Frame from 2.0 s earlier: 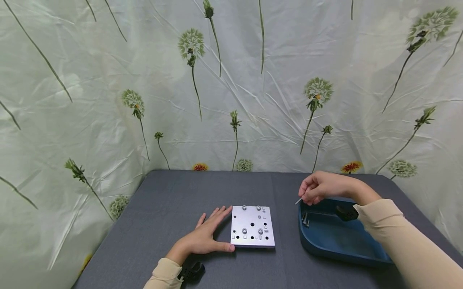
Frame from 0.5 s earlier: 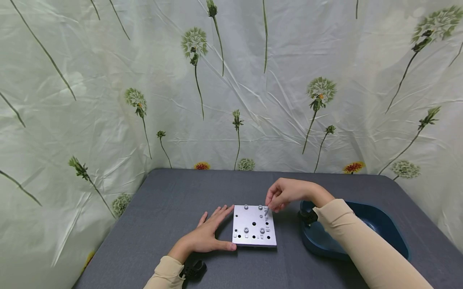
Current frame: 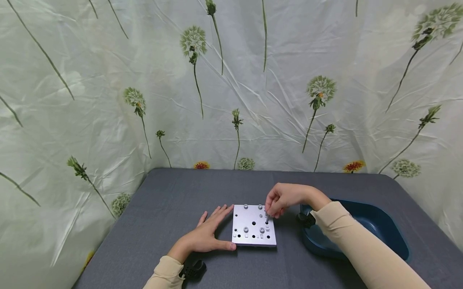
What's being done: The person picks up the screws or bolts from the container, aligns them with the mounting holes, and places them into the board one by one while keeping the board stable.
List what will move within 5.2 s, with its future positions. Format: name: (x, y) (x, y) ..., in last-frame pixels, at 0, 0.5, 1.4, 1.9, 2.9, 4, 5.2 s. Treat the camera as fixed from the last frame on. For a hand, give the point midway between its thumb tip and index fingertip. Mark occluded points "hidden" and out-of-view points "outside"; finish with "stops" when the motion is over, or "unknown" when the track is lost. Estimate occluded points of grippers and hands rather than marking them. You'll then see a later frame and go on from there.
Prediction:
right hand: (267, 216) (266, 218) (264, 217) (264, 217) (264, 218) (286, 210) (309, 224)

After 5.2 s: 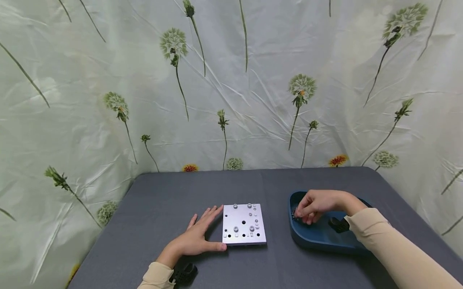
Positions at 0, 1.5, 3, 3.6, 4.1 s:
short silver screw: hidden (303, 208) (307, 217) (305, 212) (302, 208)
right hand: (296, 219) (306, 213) (312, 220) (310, 214) (307, 208)

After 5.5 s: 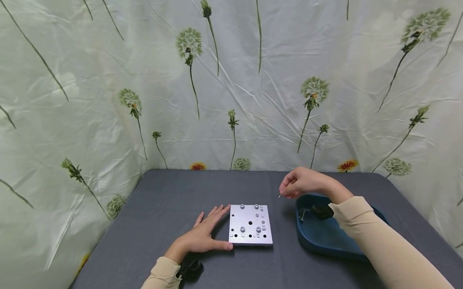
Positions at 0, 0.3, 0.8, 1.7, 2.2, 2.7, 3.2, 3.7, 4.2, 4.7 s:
short silver screw: (279, 196) (269, 197) (249, 203) (234, 213) stops
right hand: (280, 195) (270, 196) (248, 202) (232, 212) (230, 214) (231, 213) (245, 207) (269, 202) (287, 202) (298, 203)

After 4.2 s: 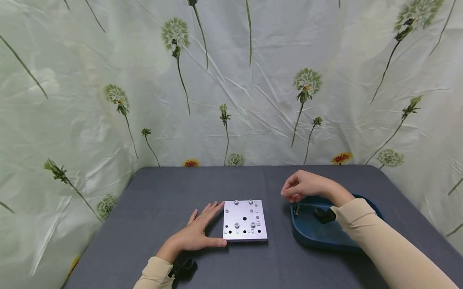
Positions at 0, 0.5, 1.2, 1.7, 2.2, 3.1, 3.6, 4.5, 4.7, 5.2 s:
long thick silver bolt: (297, 210) (297, 210) (297, 210) (296, 213) (300, 212) (307, 210) (307, 209) (321, 214) (319, 215) (314, 207)
right hand: (281, 197) (292, 198) (298, 211) (297, 216) (297, 218) (312, 217) (314, 214) (328, 219) (327, 220) (322, 213)

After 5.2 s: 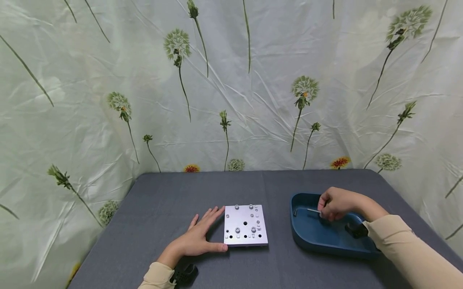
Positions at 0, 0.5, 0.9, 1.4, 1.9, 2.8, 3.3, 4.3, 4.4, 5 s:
long thick silver bolt: (314, 210) (309, 205) (301, 203) (293, 201) (281, 201) (263, 201) (254, 207) (246, 216) stops
right hand: (321, 217) (316, 209) (306, 203) (296, 199) (284, 199) (264, 196) (253, 201) (244, 211) stops

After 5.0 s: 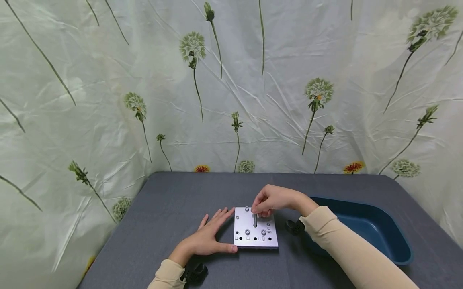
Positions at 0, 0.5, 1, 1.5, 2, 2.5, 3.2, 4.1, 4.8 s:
right hand: (251, 215) (251, 216) (252, 217) (252, 217) (257, 213) (277, 206) (307, 213) (316, 222) (314, 223)

